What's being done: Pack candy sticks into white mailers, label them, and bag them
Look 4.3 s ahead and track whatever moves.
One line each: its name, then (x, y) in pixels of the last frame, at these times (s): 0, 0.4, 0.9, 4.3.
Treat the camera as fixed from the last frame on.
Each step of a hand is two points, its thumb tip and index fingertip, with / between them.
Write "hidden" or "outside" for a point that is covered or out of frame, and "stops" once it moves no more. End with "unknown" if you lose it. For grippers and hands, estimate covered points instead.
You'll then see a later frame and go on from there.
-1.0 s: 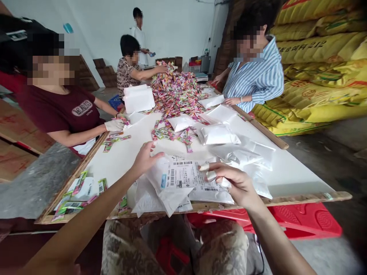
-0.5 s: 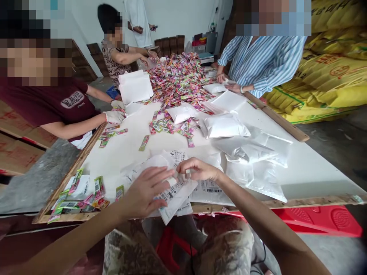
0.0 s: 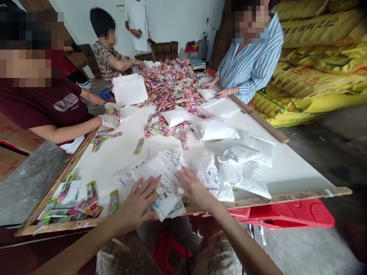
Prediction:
bunch of labeled white mailers: (162, 185) (149, 195) (133, 173) (146, 171)
labeled white mailer: (209, 177) (220, 174) (166, 168) (150, 181)
left hand: (153, 212)/(158, 189) (123, 203)/(122, 194) (128, 173)/(128, 172) (136, 178)/(141, 168)
right hand: (179, 191)/(181, 170) (222, 184)/(226, 180) (173, 174)/(173, 168) (182, 173)/(180, 159)

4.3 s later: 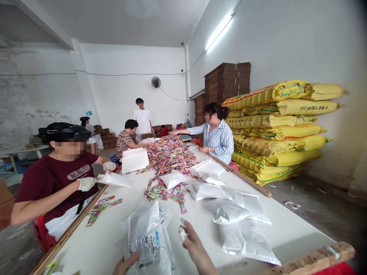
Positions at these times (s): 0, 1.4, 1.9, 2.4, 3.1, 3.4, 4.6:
filled white mailer: (228, 211) (228, 211) (228, 211) (228, 211) (228, 211) (228, 211) (164, 217)
filled white mailer: (232, 236) (232, 236) (232, 236) (232, 236) (232, 236) (232, 236) (199, 220)
filled white mailer: (257, 244) (257, 244) (257, 244) (257, 244) (257, 244) (257, 244) (207, 266)

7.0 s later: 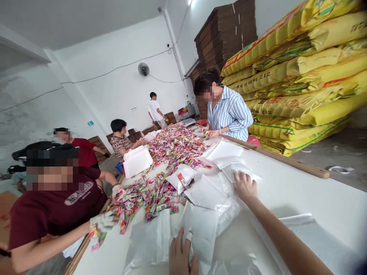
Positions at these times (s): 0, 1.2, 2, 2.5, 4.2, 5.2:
filled white mailer: (181, 178) (179, 177) (165, 222) outside outside outside
filled white mailer: (241, 173) (267, 211) stops
left hand: (191, 252)/(190, 234) (193, 256)/(191, 234) (192, 256)/(191, 241) outside outside outside
right hand: (238, 182)/(236, 172) (184, 198)/(181, 189) (177, 224)/(172, 219) outside outside outside

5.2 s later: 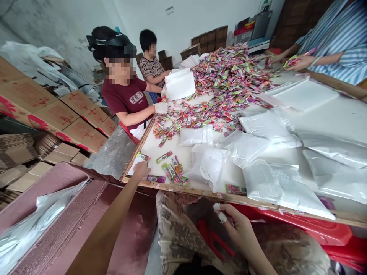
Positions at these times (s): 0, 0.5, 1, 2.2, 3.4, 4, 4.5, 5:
strip of shipping labels: (138, 164) (138, 164) (143, 165) (184, 183) (193, 183) (180, 138) (185, 177) (209, 211)
left hand: (149, 168)/(145, 167) (152, 164)/(148, 162) (147, 162)/(146, 162) (178, 187)/(173, 191) (161, 152)/(163, 153) (182, 145)/(176, 137) (175, 157)/(171, 152) (203, 181)/(204, 180)
right hand: (219, 212)/(214, 210) (225, 215)/(220, 211) (208, 205)/(203, 204) (192, 183)/(194, 183) (251, 219)/(247, 225) (209, 157)/(227, 134) (208, 196)/(205, 190) (223, 223)/(219, 217)

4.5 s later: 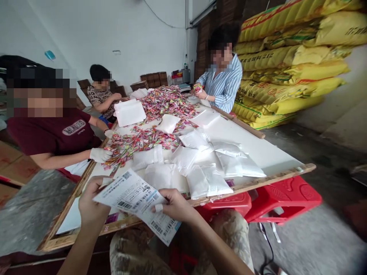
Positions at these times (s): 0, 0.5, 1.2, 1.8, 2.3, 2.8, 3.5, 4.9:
strip of shipping labels: (138, 202) (164, 229) (151, 202) (138, 215) (147, 230) (132, 207) (132, 229) (166, 219)
single shipping label: hidden hidden (184, 220) (206, 179) stops
single shipping label: hidden hidden hidden hidden hidden (157, 204) (155, 176) (161, 191)
left hand: (118, 184)/(113, 180) (150, 199)/(154, 198) (157, 206)/(153, 202) (149, 211)/(145, 209) (145, 222)/(148, 218) unknown
right hand: (150, 210)/(151, 207) (170, 231)/(167, 228) (208, 206)/(204, 208) (201, 181)/(199, 169) (155, 224)/(145, 207) (172, 187)/(170, 190) (152, 182)/(155, 170) (172, 194)/(171, 187)

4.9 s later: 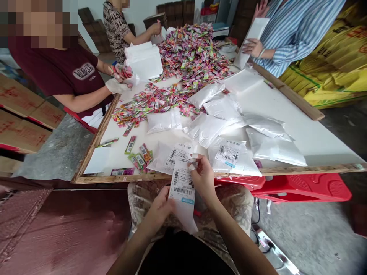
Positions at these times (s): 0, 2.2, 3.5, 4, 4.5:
filled white mailer: (206, 128) (206, 128) (205, 117) (198, 158) (196, 157)
strip of shipping labels: (183, 187) hidden hidden (253, 154) (199, 156)

